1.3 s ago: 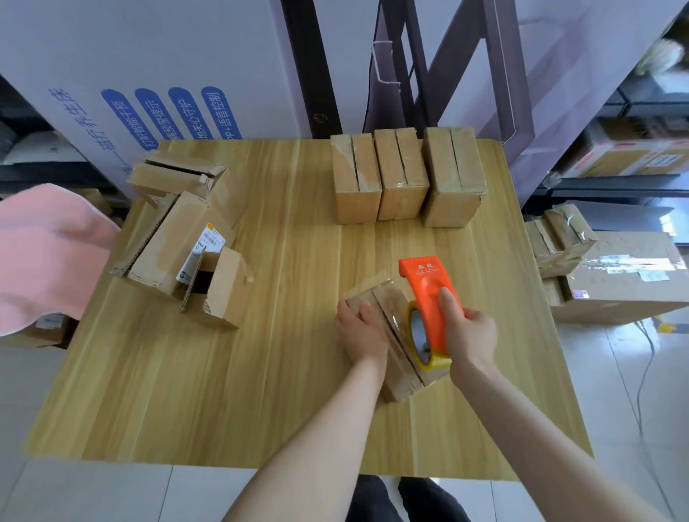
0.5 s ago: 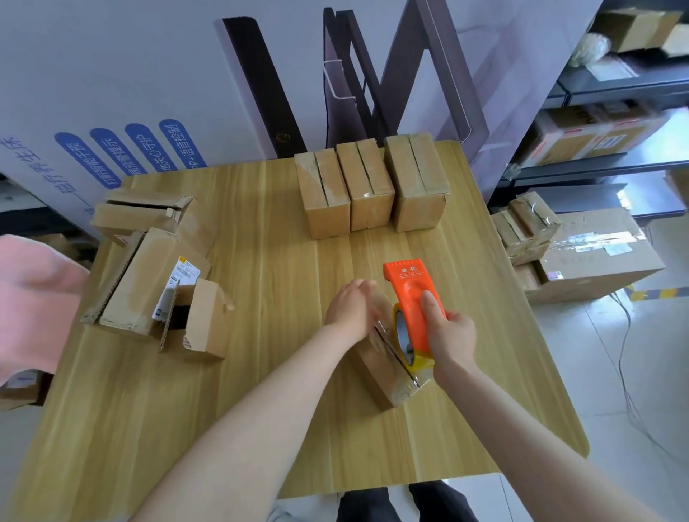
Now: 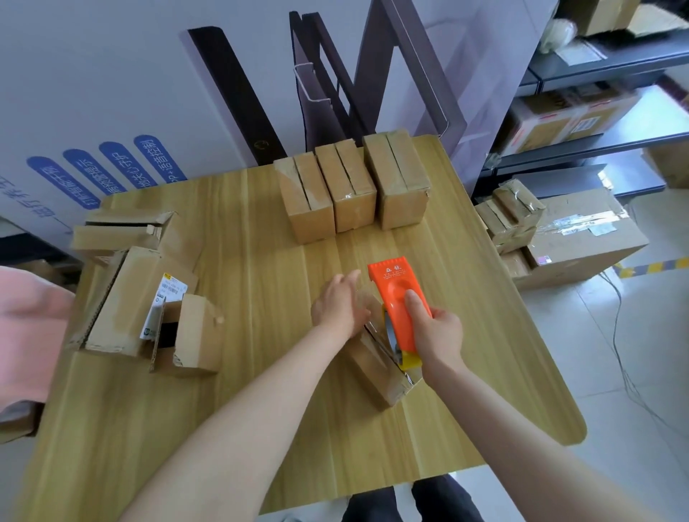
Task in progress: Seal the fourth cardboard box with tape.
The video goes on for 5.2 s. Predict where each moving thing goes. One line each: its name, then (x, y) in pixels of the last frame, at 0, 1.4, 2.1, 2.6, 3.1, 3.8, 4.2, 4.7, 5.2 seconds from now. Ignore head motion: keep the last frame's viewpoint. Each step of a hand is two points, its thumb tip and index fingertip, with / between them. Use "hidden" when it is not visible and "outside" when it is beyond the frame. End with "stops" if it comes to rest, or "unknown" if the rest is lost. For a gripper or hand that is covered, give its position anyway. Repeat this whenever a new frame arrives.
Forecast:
orange tape dispenser: (399, 305) (429, 293) (452, 285) (446, 267) (443, 261) (465, 284) (462, 326) (440, 323) (434, 326)
long cardboard box: (382, 353) (365, 360) (352, 388) (352, 388) (352, 388) (352, 388) (352, 388) (352, 388) (359, 385)
left hand: (367, 308)/(358, 273) (397, 360)/(394, 320) (344, 227)/(365, 236) (362, 204)/(387, 224) (357, 202)/(379, 230) (274, 233)/(284, 232) (327, 299)/(324, 298) (322, 316)/(321, 314) (336, 317)/(329, 320)
right hand: (410, 291)/(411, 324) (449, 277)/(444, 311) (467, 275)/(466, 296) (462, 264)/(461, 280) (460, 257)/(460, 274) (476, 279)/(481, 288) (455, 315)/(474, 329) (429, 312)/(450, 319) (427, 315)/(445, 324)

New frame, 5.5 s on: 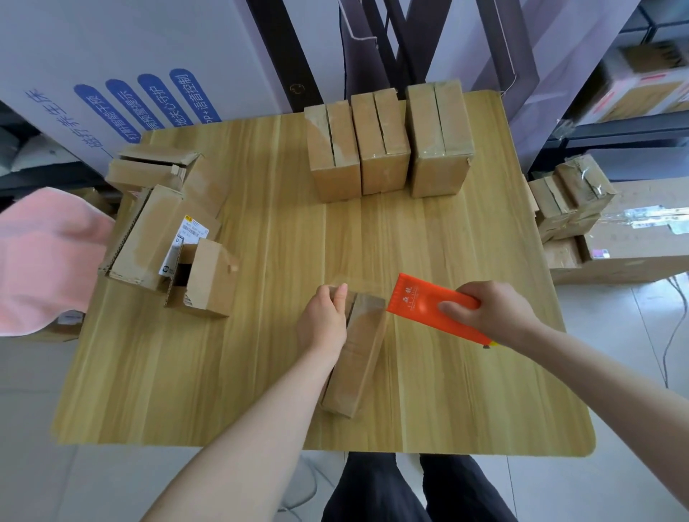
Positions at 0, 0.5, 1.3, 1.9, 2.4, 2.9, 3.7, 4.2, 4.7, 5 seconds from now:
orange tape dispenser: (444, 309) (443, 305) (431, 296) (438, 296) (441, 296) (437, 299) (430, 291) (544, 283) (494, 288) (456, 252)
long cardboard box: (350, 353) (352, 352) (404, 337) (409, 341) (411, 341) (403, 338) (403, 334) (412, 327) (365, 319) (353, 294)
left hand: (338, 282)/(331, 296) (342, 283)/(337, 297) (353, 298)/(349, 302) (386, 290)/(390, 275) (390, 274)/(386, 254) (358, 300)/(323, 296) (352, 301)/(348, 296) (439, 329)/(447, 294) (373, 298)/(347, 275) (340, 259)/(312, 251)
right hand: (442, 302)/(454, 310) (436, 297)/(457, 301) (442, 280)/(439, 315) (452, 279)/(445, 309) (452, 279)/(446, 309) (449, 278)/(442, 308) (443, 266)/(441, 299) (572, 266)/(553, 296) (512, 271)/(503, 306) (467, 233)/(460, 264)

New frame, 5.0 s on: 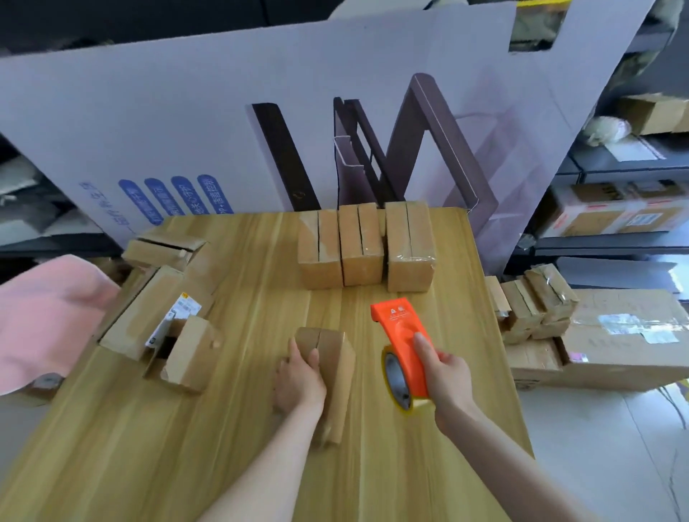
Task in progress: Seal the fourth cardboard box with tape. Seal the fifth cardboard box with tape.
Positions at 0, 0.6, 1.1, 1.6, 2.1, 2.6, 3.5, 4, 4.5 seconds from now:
orange tape dispenser: (406, 350) (348, 296) (306, 244) (306, 249) (275, 250) (227, 278) (391, 338) (390, 348) (331, 324)
long cardboard box: (320, 382) (277, 339) (265, 247) (286, 240) (279, 244) stops
small cardboard box with handwriting: (184, 353) (184, 353) hidden hidden hidden (183, 347) (333, 395) stops
left hand: (309, 347)/(286, 337) (296, 341)/(258, 314) (276, 244)/(258, 228) (290, 236)/(284, 224) (245, 248)/(236, 232) (189, 347)/(171, 320) (327, 405)/(347, 370) (310, 282)/(340, 313) (275, 278)/(281, 279)
right hand: (415, 334)/(410, 362) (356, 280)/(355, 301) (316, 229)/(311, 244) (315, 236)/(308, 254) (284, 236)/(279, 253) (236, 262)/(233, 281) (403, 320)/(403, 347) (399, 333)/(398, 355) (331, 313)/(347, 330)

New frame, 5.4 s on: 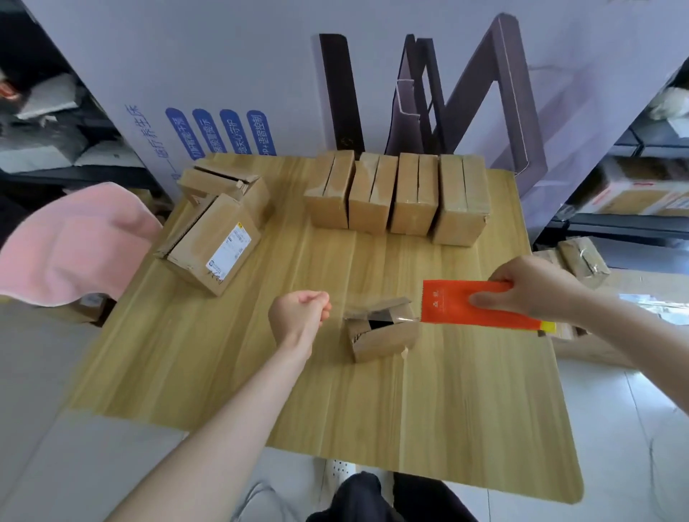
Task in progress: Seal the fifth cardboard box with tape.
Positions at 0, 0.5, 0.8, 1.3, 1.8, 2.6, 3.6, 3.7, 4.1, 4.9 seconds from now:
orange tape dispenser: (482, 306) (455, 286) (445, 289) (439, 296) (438, 298) (427, 328) (435, 336) (434, 333) (433, 328) (429, 341)
small cardboard box with handwriting: (382, 330) (382, 330) (382, 330) (382, 330) (376, 326) (359, 322) stops
left hand: (322, 297)/(326, 299) (324, 318)/(330, 324) (326, 327)/(330, 328) (330, 335)/(333, 332) (327, 335)/(338, 341) (377, 288)/(379, 273) (380, 290)/(374, 307) (380, 291)/(374, 306) (379, 291)/(374, 310) (376, 301)/(377, 304)
right hand: (468, 296)/(503, 308) (433, 282)/(461, 276) (427, 287)/(453, 281) (422, 292)/(446, 287) (421, 290)/(445, 286) (420, 316)/(441, 330) (428, 322)/(450, 335) (426, 317)/(446, 326) (413, 309)/(428, 308) (424, 322)/(441, 339)

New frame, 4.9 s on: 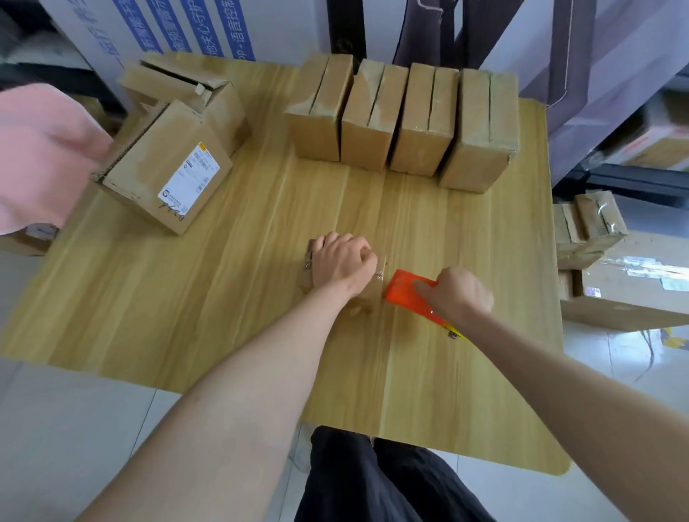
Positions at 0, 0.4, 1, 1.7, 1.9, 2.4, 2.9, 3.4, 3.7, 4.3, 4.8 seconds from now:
orange tape dispenser: (426, 300) (452, 262) (481, 205) (477, 192) (463, 186) (518, 258) (475, 242) (426, 257) (419, 258) (410, 248) (416, 270)
small cardboard box with handwriting: (344, 271) (346, 279) (366, 298) (366, 298) (366, 298) (366, 298) (366, 298) (366, 298) (362, 295) (358, 293) (357, 292)
left hand: (368, 249)/(368, 254) (354, 247)/(341, 258) (411, 99)/(433, 134) (415, 114)/(411, 117) (379, 127)/(389, 115) (287, 186)/(288, 181) (312, 242)/(316, 243) (326, 267)/(336, 269) (313, 261)/(310, 257) (348, 255)/(342, 260) (343, 253)/(329, 254)
right hand: (423, 278)/(442, 299) (462, 251)/(466, 284) (504, 201)/(495, 222) (499, 187)/(496, 203) (480, 181)/(487, 216) (520, 247)/(533, 264) (461, 223)/(493, 237) (416, 242)/(441, 251) (412, 244)/(434, 254) (395, 232)/(415, 233) (411, 252)/(432, 271)

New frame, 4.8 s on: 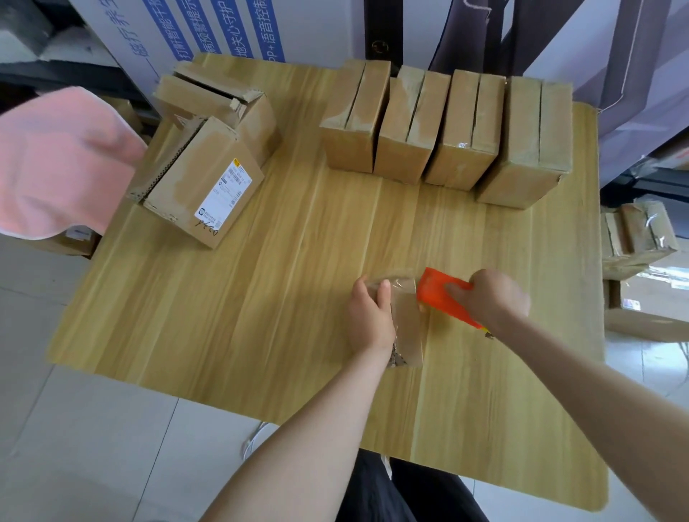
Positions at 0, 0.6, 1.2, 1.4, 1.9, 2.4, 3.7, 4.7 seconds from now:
orange tape dispenser: (454, 299) (441, 309) (441, 311) (441, 310) (443, 312) (441, 310) (491, 316) (511, 294)
small cardboard box with handwriting: (394, 321) (388, 328) (390, 327) (390, 328) (390, 327) (389, 321) (382, 339) (382, 369)
left hand: (379, 278)/(363, 276) (367, 303)/(351, 277) (381, 293)/(395, 265) (386, 291)/(395, 278) (369, 298)/(355, 263) (364, 301)/(367, 284) (397, 313)/(379, 274) (451, 208)/(453, 244)
right hand: (450, 280)/(471, 301) (457, 289)/(449, 320) (460, 294)/(453, 330) (459, 294)/(452, 329) (461, 296)/(452, 332) (457, 293)/(448, 326) (515, 304)/(501, 331) (533, 285)/(522, 311)

